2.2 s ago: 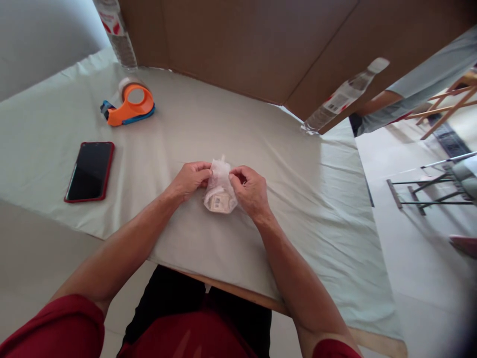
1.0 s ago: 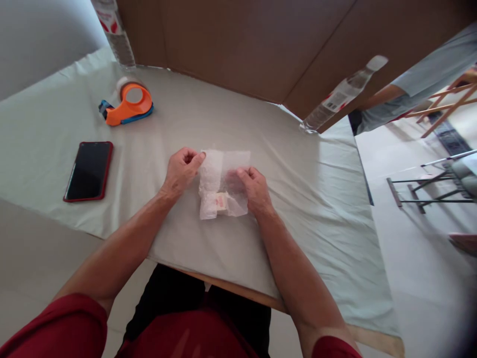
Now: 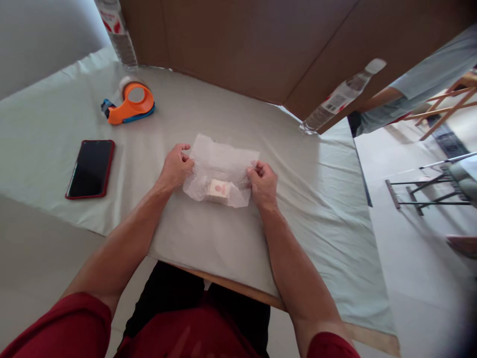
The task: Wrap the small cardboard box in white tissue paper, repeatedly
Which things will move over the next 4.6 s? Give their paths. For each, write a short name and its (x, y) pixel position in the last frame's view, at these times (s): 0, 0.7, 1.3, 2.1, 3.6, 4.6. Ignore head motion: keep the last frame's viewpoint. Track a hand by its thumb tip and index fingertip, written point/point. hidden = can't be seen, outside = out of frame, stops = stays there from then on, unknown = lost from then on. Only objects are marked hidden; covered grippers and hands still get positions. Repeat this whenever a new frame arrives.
small cardboard box: (218, 190) (218, 190) (227, 185) (287, 184) (218, 186) (218, 186)
white tissue paper: (221, 171) (216, 190) (216, 190) (217, 185) (215, 185) (212, 202)
left hand: (193, 163)/(191, 149) (205, 184)/(203, 199) (219, 213)/(219, 174) (221, 213)/(215, 177) (192, 183)/(204, 160) (195, 186)/(207, 168)
right hand: (249, 167)/(249, 164) (229, 230)/(222, 228) (228, 194)/(228, 176) (221, 197)/(218, 181) (215, 197)/(213, 172) (216, 197)/(214, 176)

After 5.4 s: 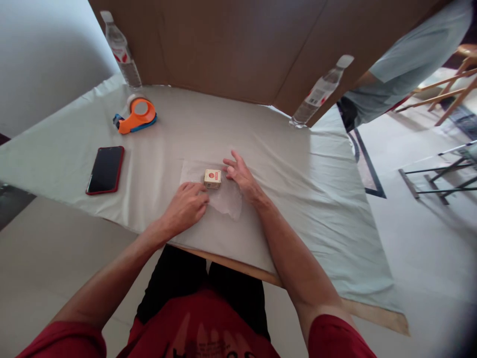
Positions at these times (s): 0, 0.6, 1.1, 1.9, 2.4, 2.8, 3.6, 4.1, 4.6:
small cardboard box: (212, 178) (216, 176) (215, 180) (206, 181) (197, 181) (195, 183) (209, 183) (213, 184) (216, 183)
white tissue paper: (215, 189) (216, 177) (215, 182) (206, 180) (195, 182) (192, 184) (215, 167) (222, 170) (222, 167)
left hand: (202, 203)/(207, 204) (211, 174)/(210, 176) (212, 176)/(209, 178) (203, 177)/(205, 172) (190, 179)/(184, 171) (193, 178)/(186, 175) (202, 179)/(208, 173) (206, 187)/(215, 181) (209, 182)/(215, 185)
right hand: (227, 167)/(229, 150) (220, 179)/(224, 171) (221, 173)/(226, 177) (207, 185)/(207, 181) (206, 185)/(206, 181) (204, 185)/(204, 181) (213, 184)/(208, 166) (232, 182)/(242, 173) (226, 175)/(234, 160)

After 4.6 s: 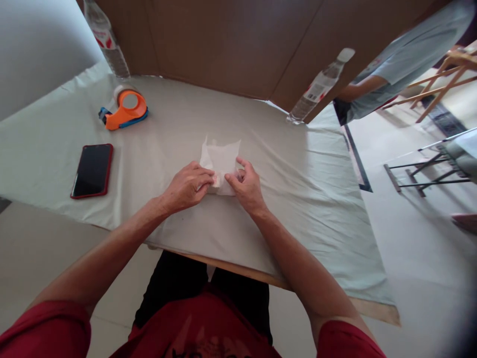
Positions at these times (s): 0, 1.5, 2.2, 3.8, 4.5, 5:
white tissue paper: (221, 166) (212, 160) (214, 169) (214, 164) (214, 167) (213, 181)
left hand: (206, 182)/(214, 185) (211, 178)/(205, 179) (210, 180)/(209, 179) (211, 179)/(216, 176) (210, 178)/(206, 164) (217, 181)/(209, 174)
right hand: (225, 174)/(232, 158) (219, 182)/(215, 162) (215, 155)/(210, 159) unknown

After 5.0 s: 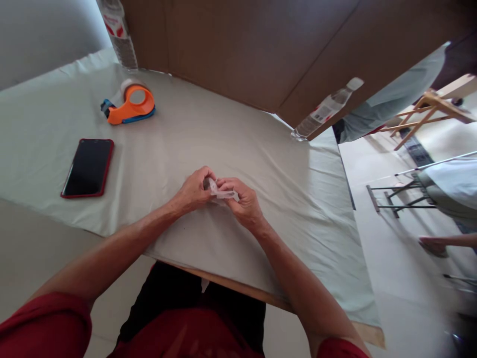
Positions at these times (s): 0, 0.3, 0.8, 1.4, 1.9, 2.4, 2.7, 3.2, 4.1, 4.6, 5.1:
white tissue paper: (220, 192) (216, 199) (215, 188) (215, 187) (214, 187) (214, 189) (213, 190) (213, 194) (213, 197) (206, 195) (214, 196)
left hand: (223, 192)/(214, 183) (212, 196)/(213, 189) (211, 188)/(211, 186) (216, 190)/(213, 186) (217, 190)/(218, 182) (217, 191)/(219, 183) (216, 188)/(218, 185) (214, 190)/(216, 176) (214, 188)/(215, 188) (210, 185)/(214, 188) (210, 185)/(213, 186)
right hand: (221, 192)/(219, 194) (218, 204)/(215, 198) (218, 189)/(217, 184) (225, 179)/(223, 175) (215, 191)/(215, 182) (221, 189)/(226, 165) (214, 195)/(222, 167) (225, 180)/(226, 168) (217, 182)/(214, 188) (212, 196)/(207, 188) (221, 198)/(223, 183)

